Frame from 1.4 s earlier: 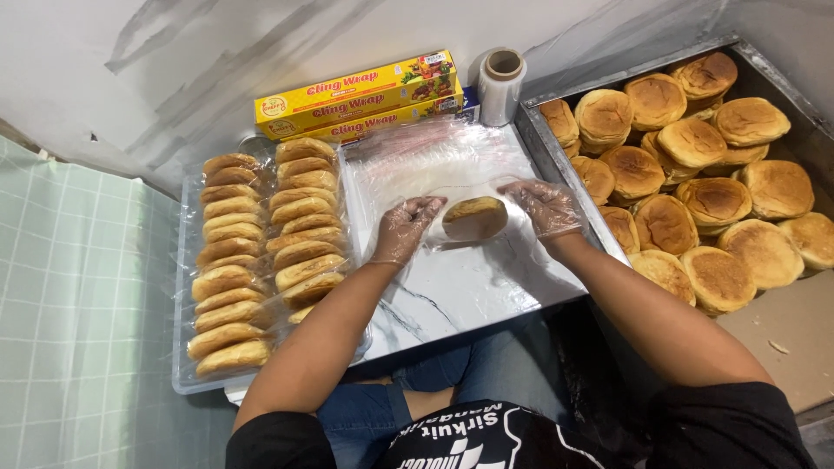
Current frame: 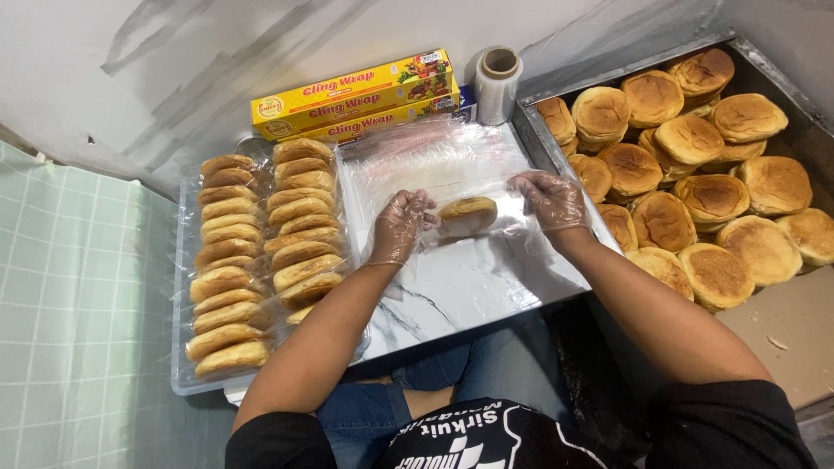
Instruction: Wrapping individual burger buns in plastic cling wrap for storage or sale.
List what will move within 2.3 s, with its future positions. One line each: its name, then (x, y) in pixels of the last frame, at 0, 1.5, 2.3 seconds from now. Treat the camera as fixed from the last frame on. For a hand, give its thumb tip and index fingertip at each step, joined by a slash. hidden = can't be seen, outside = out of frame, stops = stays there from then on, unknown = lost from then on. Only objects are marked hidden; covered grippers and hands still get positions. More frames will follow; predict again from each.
golden burger bun: (468, 216) (465, 229) (465, 235)
left hand: (422, 192)/(423, 204) (425, 204)/(415, 214) (425, 215)/(421, 207)
right hand: (516, 178)/(514, 180) (504, 193)/(514, 182) (511, 214)/(503, 194)

